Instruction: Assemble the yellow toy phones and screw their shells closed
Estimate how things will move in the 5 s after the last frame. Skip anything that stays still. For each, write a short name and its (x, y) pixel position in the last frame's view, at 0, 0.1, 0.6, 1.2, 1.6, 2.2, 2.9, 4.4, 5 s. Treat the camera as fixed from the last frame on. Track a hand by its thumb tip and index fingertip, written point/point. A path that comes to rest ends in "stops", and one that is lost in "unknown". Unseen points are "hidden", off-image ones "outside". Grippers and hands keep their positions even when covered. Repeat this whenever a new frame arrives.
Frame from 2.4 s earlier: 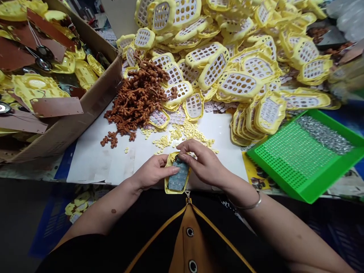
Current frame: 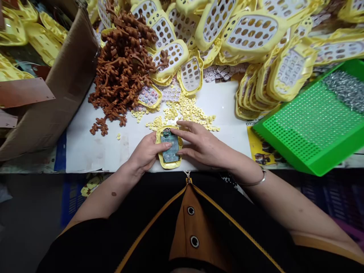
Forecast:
yellow toy phone back shell with circuit board: (169, 147) (169, 147) (169, 146) (169, 147) (168, 147) (173, 143) (180, 143) (243, 151) (257, 149)
left hand: (175, 144)/(173, 135) (176, 144)/(173, 135) (176, 145)/(173, 136) (175, 144)/(173, 134) (174, 144)/(173, 135) (184, 146)/(177, 130) (194, 145)/(185, 130) (258, 161)/(249, 140) (279, 157)/(261, 139)
right hand: (178, 151)/(169, 131) (178, 151)/(169, 131) (177, 151)/(168, 131) (176, 156)/(173, 127) (175, 160)/(173, 133) (180, 157)/(178, 130) (189, 149)/(181, 129) unknown

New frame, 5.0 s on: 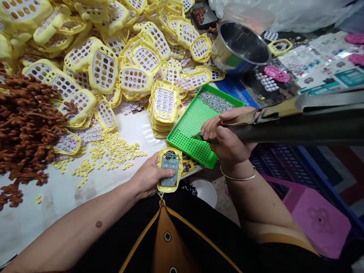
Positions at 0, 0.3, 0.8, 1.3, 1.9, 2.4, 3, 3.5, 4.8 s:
yellow toy phone back shell with circuit board: (169, 170) (169, 170) (169, 170) (169, 170) (168, 171) (167, 172) (167, 170) (168, 169) (159, 161)
electric screwdriver: (290, 123) (271, 118) (256, 145) (226, 155) (225, 168) (222, 172) (220, 164) (279, 130) (256, 221)
right hand: (217, 130)/(221, 120) (211, 127)/(213, 118) (223, 144)/(227, 133) (182, 164)/(185, 147) (180, 171)/(180, 156) (178, 174)/(179, 159) (164, 166)/(165, 155) (214, 134)/(222, 124) (206, 210)/(209, 202)

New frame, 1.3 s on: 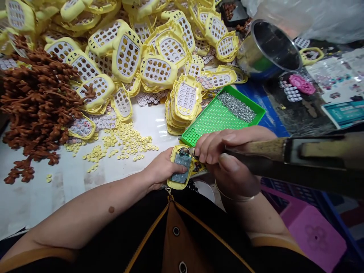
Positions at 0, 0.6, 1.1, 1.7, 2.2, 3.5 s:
yellow toy phone back shell with circuit board: (181, 167) (180, 167) (179, 168) (179, 166) (180, 166) (172, 156)
electric screwdriver: (284, 158) (278, 172) (275, 175) (271, 167) (342, 139) (311, 232)
right hand: (216, 161)/(229, 144) (210, 168)/(219, 152) (207, 171)/(218, 155) (189, 161)/(197, 150) (249, 135)/(263, 125) (236, 212)/(251, 204)

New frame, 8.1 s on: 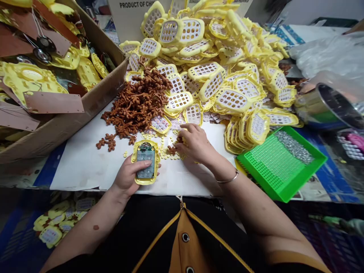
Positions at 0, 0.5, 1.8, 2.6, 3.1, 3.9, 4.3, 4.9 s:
yellow toy phone back shell with circuit board: (146, 162) (168, 163) (178, 175) (181, 179) (183, 183) (188, 181) (191, 162) (191, 157)
yellow front shell with white keypad: (258, 126) (258, 126) (258, 126) (258, 126) (258, 126) (258, 126) (258, 126) (195, 154)
brown plastic antler: (180, 141) (189, 152) (187, 149) (188, 153) (195, 156) (195, 156) (192, 134) (189, 123)
brown plastic antler: (171, 150) (190, 163) (197, 161) (200, 163) (202, 167) (215, 167) (205, 140) (205, 127)
left hand: (152, 162)/(153, 153) (174, 168)/(178, 159) (188, 177)/(185, 167) (189, 184)/(189, 176) (192, 188)/(189, 179) (196, 185)/(194, 176) (202, 163)/(198, 158) (202, 156)/(201, 145)
right hand: (177, 142)/(178, 140) (186, 154)/(180, 145) (193, 159)/(194, 158) (205, 153)/(195, 150) (194, 161)/(195, 159) (219, 155)/(212, 151) (259, 136)/(255, 136) (221, 173)/(224, 158)

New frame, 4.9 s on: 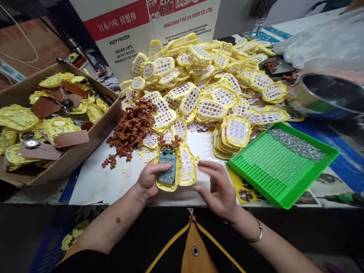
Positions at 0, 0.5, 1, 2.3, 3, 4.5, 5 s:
yellow toy phone back shell with circuit board: (167, 168) (167, 173) (156, 162) (168, 176) (167, 172) (176, 185) (177, 180)
yellow front shell with white keypad: (186, 165) (189, 170) (186, 165) (174, 177) (168, 168) (179, 181) (181, 172)
brown plastic antler: (162, 140) (164, 145) (149, 139) (162, 149) (163, 162) hidden hidden
brown plastic antler: (176, 141) (179, 149) (162, 139) (169, 150) (179, 164) hidden hidden
left hand: (173, 166)/(178, 156) (171, 173)/(178, 165) (149, 153)/(162, 147) (168, 161)/(169, 152) (172, 174)/(171, 164) (171, 187)/(183, 179) (169, 183)/(172, 173)
right hand: (195, 181)/(194, 166) (197, 168)/(179, 167) (186, 173)/(181, 159) (172, 187)/(163, 177) (178, 178)/(181, 160) (179, 188)/(177, 178) (185, 190)/(184, 181)

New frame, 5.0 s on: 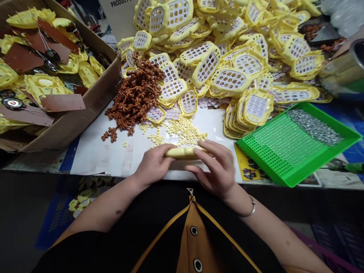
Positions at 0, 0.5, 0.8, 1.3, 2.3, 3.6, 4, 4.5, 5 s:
yellow toy phone back shell with circuit board: (184, 155) (174, 151) (178, 150) (201, 157) (242, 163) (237, 168) (237, 165) stops
yellow front shell with white keypad: (185, 149) (177, 148) (181, 147) (202, 165) hidden hidden hidden hidden hidden
brown plastic antler: hidden (157, 123) (165, 120) (191, 131) (235, 137) (232, 141) (231, 140) stops
brown plastic antler: hidden (162, 130) (168, 126) (204, 131) (252, 142) (250, 145) (249, 144) (248, 145) (246, 144)
left hand: (174, 158)/(178, 148) (175, 150)/(176, 136) (179, 145)/(180, 141) (211, 153)/(204, 149) (257, 159)/(245, 156) (253, 166)/(243, 156) (251, 165)/(244, 156) (252, 165)/(242, 155) (247, 163)/(238, 156)
right hand: (193, 164)/(194, 155) (174, 168)/(184, 166) (174, 167)/(187, 167) (207, 164)/(212, 168) outside outside outside (332, 161)/(328, 165) outside

